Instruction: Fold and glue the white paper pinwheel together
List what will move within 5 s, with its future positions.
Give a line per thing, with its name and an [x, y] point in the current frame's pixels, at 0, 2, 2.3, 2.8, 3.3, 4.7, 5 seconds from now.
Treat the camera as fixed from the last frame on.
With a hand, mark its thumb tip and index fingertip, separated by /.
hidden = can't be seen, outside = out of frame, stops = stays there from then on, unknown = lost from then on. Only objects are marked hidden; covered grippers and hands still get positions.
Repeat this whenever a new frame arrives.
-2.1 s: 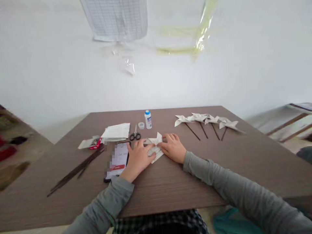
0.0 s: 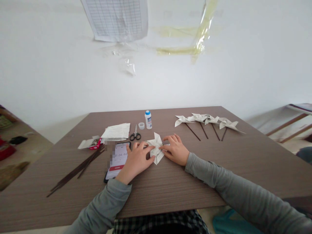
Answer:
white glue bottle with blue top: [148, 120] [144, 120] [146, 120] [158, 121] [165, 133] [164, 135] [162, 136]
right hand: [162, 151]/[158, 150] [143, 123]/[143, 117] [144, 123]/[145, 119] [155, 123]/[157, 115] [164, 132]/[163, 131] [157, 141]/[162, 140] [156, 144]/[161, 143]

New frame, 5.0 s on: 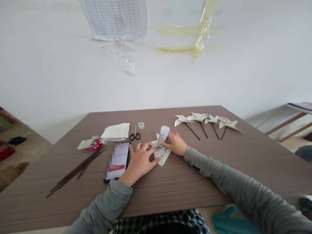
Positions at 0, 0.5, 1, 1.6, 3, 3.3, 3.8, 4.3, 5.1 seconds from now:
white glue bottle with blue top: [163, 136] [162, 137] [161, 137] [161, 137] [168, 131] [170, 128] [168, 129] [168, 129] [154, 121]
left hand: [157, 158]/[158, 149] [156, 158]/[158, 150] [155, 158]/[157, 150] [156, 158]/[158, 150] [155, 159]/[157, 151] [154, 159]/[157, 151] [155, 158]/[156, 151] [154, 158]/[156, 151] [151, 157]/[153, 150]
right hand: [157, 144]/[162, 143] [157, 145]/[161, 143] [156, 145]/[160, 143] [157, 144]/[160, 143] [171, 135]/[163, 125] [171, 131]/[164, 125] [170, 132]/[165, 131] [166, 134]/[168, 125] [152, 126]/[153, 121]

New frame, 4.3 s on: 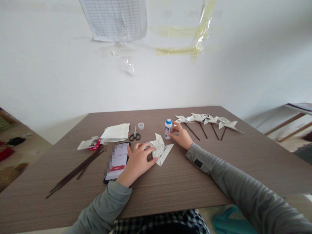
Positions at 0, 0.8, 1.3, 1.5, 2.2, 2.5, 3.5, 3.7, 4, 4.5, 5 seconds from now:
white glue bottle with blue top: [168, 129] [155, 121] [147, 120] stops
right hand: [166, 134]/[168, 125] [152, 126]/[153, 122] [146, 125]/[145, 120] [145, 125]/[144, 119] [157, 127]/[157, 127] [163, 139]/[163, 141] [161, 160]/[161, 154] [162, 158]/[161, 154] [167, 153]/[160, 152] [163, 158]/[161, 153] [167, 153]/[160, 153]

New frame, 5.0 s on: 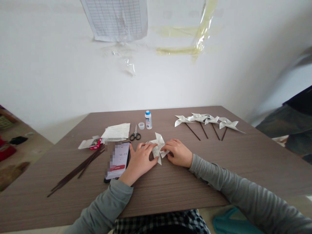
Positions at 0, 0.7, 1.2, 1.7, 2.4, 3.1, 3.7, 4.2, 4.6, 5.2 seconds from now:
right hand: [167, 154]/[160, 153] [162, 148]/[160, 147] [162, 148]/[160, 151] [162, 149]/[160, 150] stops

